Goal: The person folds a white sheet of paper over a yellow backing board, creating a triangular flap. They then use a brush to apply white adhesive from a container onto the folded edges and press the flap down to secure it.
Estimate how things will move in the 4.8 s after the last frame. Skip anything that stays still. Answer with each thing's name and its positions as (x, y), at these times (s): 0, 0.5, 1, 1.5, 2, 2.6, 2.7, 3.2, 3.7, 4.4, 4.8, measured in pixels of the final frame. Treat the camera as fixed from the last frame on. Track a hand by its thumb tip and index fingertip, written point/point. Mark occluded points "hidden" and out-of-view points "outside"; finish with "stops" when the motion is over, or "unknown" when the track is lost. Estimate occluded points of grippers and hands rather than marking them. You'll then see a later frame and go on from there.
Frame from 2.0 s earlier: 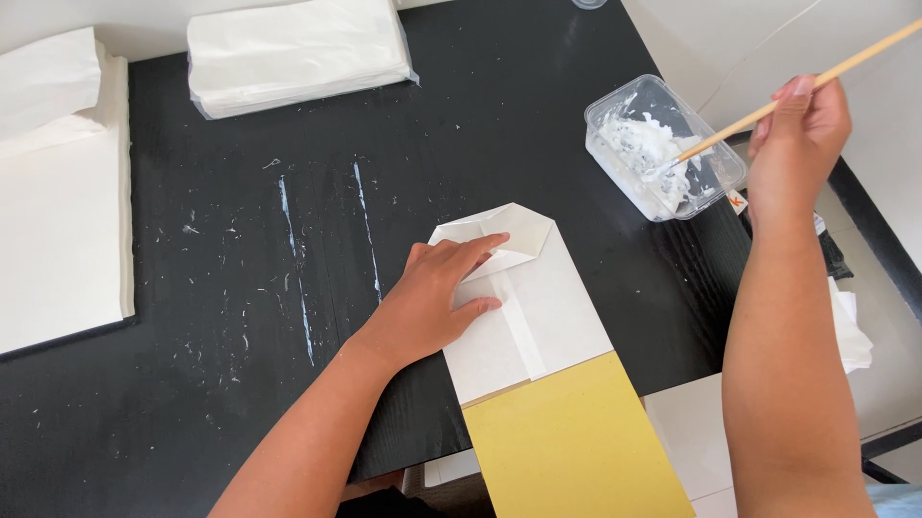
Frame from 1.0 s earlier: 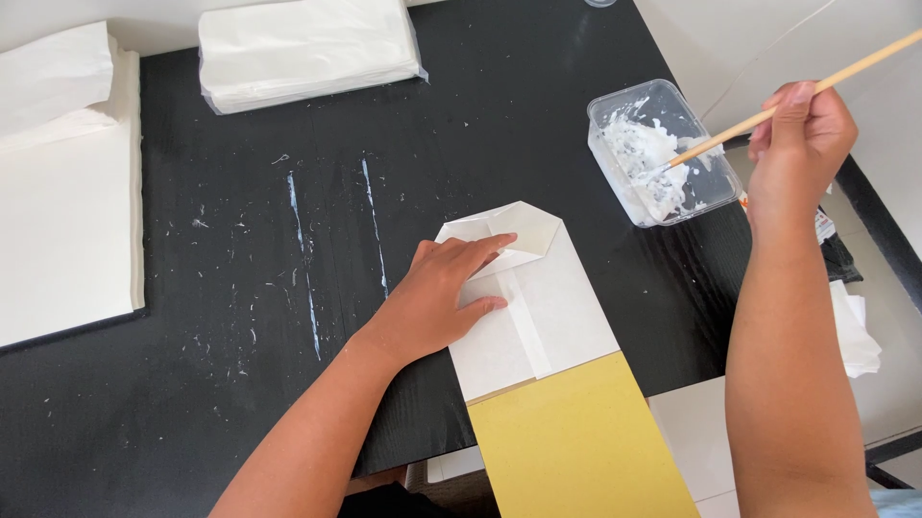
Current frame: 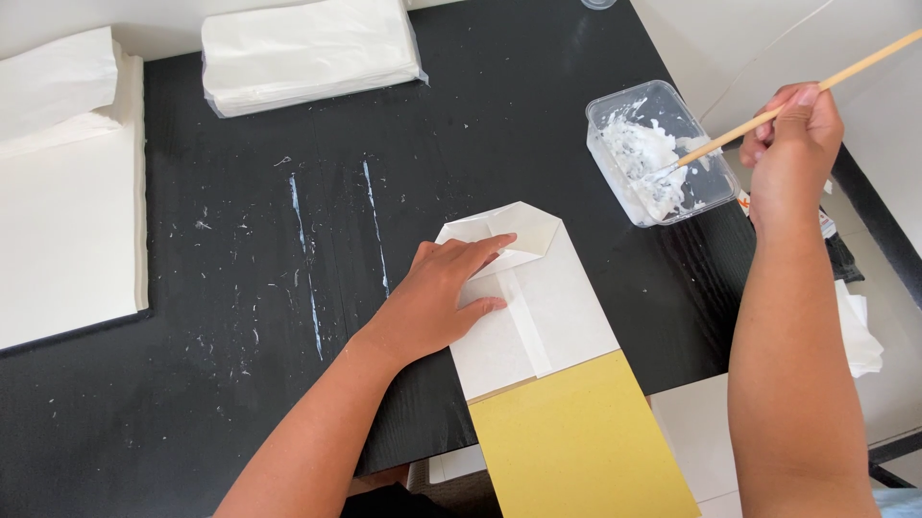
wooden-handled glue brush: (789, 105) (788, 109) (791, 114) (704, 132) (642, 165) (623, 188) (623, 187) (621, 193) (627, 189) stops
folded white paper wrapped on yellow board: (543, 366) (543, 366) (521, 354) stops
left hand: (501, 305)/(514, 241) (500, 305)/(514, 242) (482, 286)/(506, 233) (511, 298)/(522, 251) (544, 341)/(525, 274) (552, 352)/(529, 278) (552, 352)/(529, 278) (552, 351)/(528, 278) (554, 344)/(529, 292) (496, 275)/(486, 238) (497, 274)/(508, 258)
right hand: (809, 86)/(774, 116) (816, 86)/(780, 113) (850, 82)/(806, 111) (765, 95)/(741, 117) (629, 165)/(633, 163) (592, 198)/(594, 198) (595, 198)/(597, 199) (605, 196)/(607, 197) (606, 199)/(606, 200) (607, 196)/(608, 195) (629, 184)/(631, 187)

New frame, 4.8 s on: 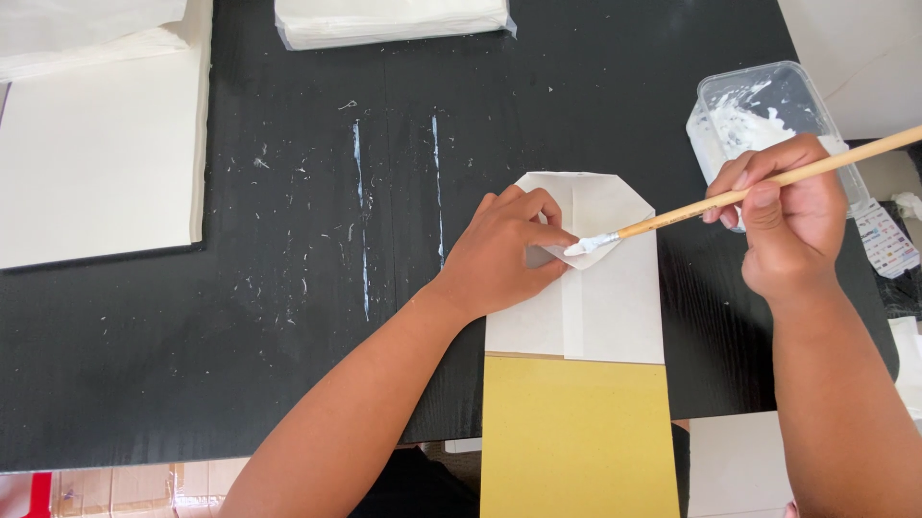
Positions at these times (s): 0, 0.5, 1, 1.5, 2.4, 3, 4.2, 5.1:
wooden-handled glue brush: (756, 189) (765, 197) (779, 196) (747, 201) (776, 169) (776, 166) (784, 159) (801, 163)
left hand: (566, 262)/(582, 246) (566, 262)/(582, 247) (565, 262)/(582, 245) (564, 266)/(569, 215) (564, 262)/(586, 249) (564, 260)/(587, 250) (562, 260)/(580, 253) (561, 263)/(578, 235)
right hand: (756, 183)/(752, 186) (763, 195)/(754, 195) (798, 183)/(783, 186) (700, 215)/(689, 212) (767, 156)/(759, 175) (746, 164)/(739, 181) (744, 157)/(742, 181) (776, 147)/(768, 173)

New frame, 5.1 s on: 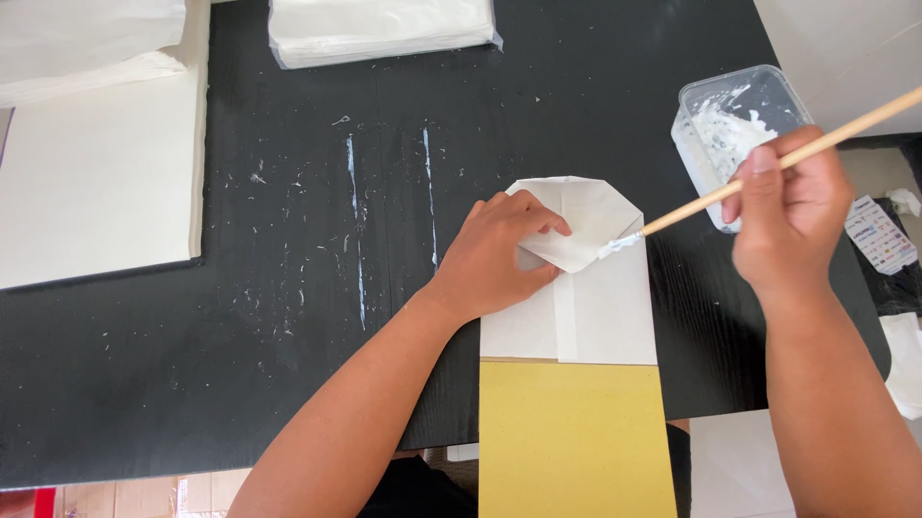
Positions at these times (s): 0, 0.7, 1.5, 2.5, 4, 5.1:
wooden-handled glue brush: (778, 164) (767, 163) (890, 110) (875, 151) (911, 147) (765, 88)
left hand: (552, 267)/(567, 240) (554, 266)/(576, 250) (554, 267)/(575, 251) (551, 267)/(567, 244) (549, 266)/(564, 230) (527, 246)/(534, 214)
right hand: (753, 149)/(747, 174) (751, 162)/(739, 176) (904, 89)/(888, 103) outside/(891, 150) outside (612, 245)/(622, 189)

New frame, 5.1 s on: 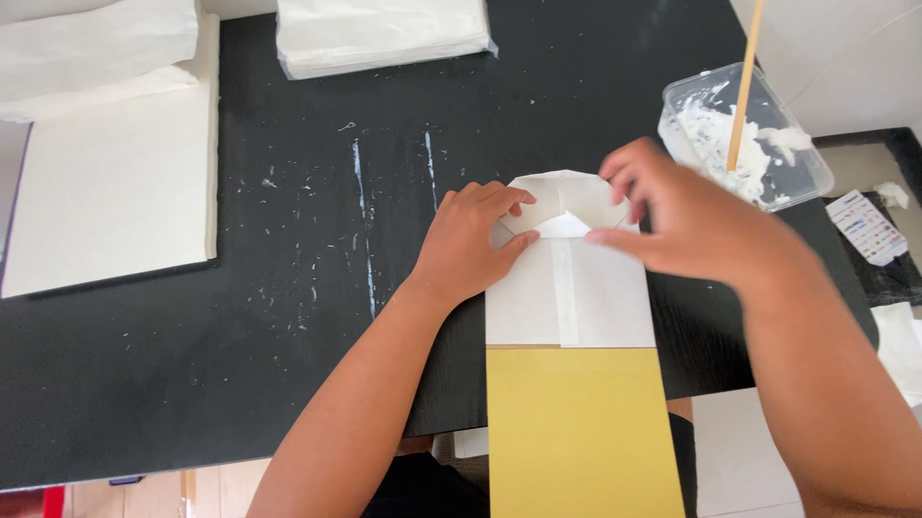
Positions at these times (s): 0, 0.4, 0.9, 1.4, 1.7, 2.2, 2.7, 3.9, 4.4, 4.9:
left hand: (527, 237)/(532, 206) (520, 236)/(527, 208) (516, 254)/(522, 242) (527, 244)/(525, 222) (542, 244)/(543, 218) (553, 245)/(550, 207) (552, 254)/(545, 207) (532, 262)/(515, 235) (525, 252)/(513, 238) (538, 251)/(523, 219)
right hand: (606, 231)/(614, 180) (581, 234)/(593, 199) (574, 241)/(547, 232) (573, 235)/(556, 204) (573, 229)/(562, 198) (586, 251)/(569, 228) (594, 238)/(597, 250) (583, 223)/(574, 215) (577, 233)/(568, 215) (580, 226)/(575, 226)

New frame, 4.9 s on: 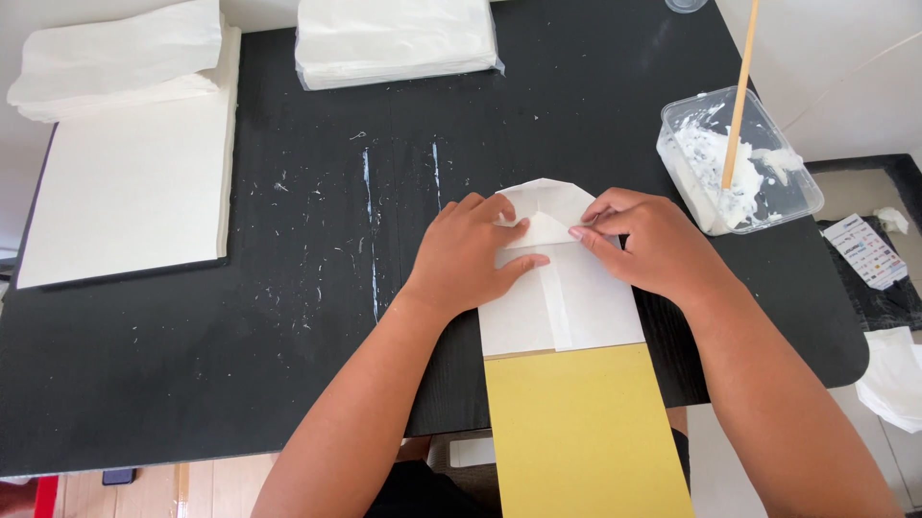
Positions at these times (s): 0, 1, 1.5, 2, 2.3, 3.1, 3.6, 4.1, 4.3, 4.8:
wooden-handled glue brush: (740, 98) (744, 89) (867, 84) (917, 126) (901, 134) (898, 134) (906, 138) (902, 144) stops
left hand: (540, 260)/(526, 229) (536, 244)/(505, 246) stops
right hand: (580, 237)/(576, 237) (743, 54)/(759, 75) (907, 28)/(883, 35) outside outside outside/(917, 90) (913, 109)/(918, 119) (903, 118)/outside (920, 117)/outside outside/(911, 138)

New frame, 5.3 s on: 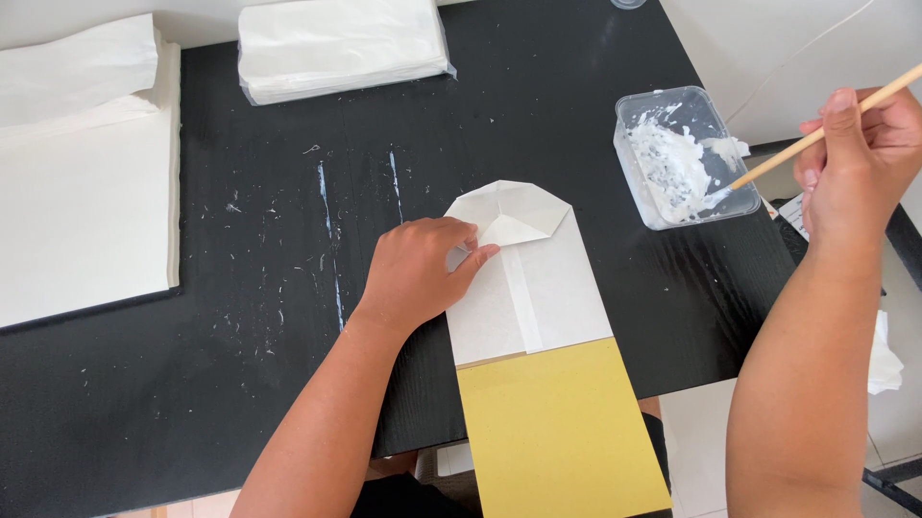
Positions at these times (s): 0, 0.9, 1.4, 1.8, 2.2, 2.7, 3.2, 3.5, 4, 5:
wooden-handled glue brush: (824, 131) (804, 113) (809, 120) (803, 122) (804, 128) (803, 132) (817, 129) (790, 118) (641, 172) (607, 186)
left hand: (490, 247)/(465, 258) (489, 249)/(466, 257) (489, 249)/(466, 257) (488, 249)/(465, 258) (489, 249)/(466, 258) (501, 260)/(488, 230) (539, 273)/(517, 216) (548, 271)/(514, 200) (558, 281)/(519, 210) (563, 293)/(522, 212)
right hand: (845, 87)/(835, 113) (825, 84)/(800, 106) (822, 90)/(801, 113) (836, 88)/(811, 99) (841, 97)/(812, 104) (812, 109)/(817, 89) (837, 116)/(835, 99) (834, 98)/(828, 101) (619, 166)/(641, 150) (559, 192)/(582, 174)

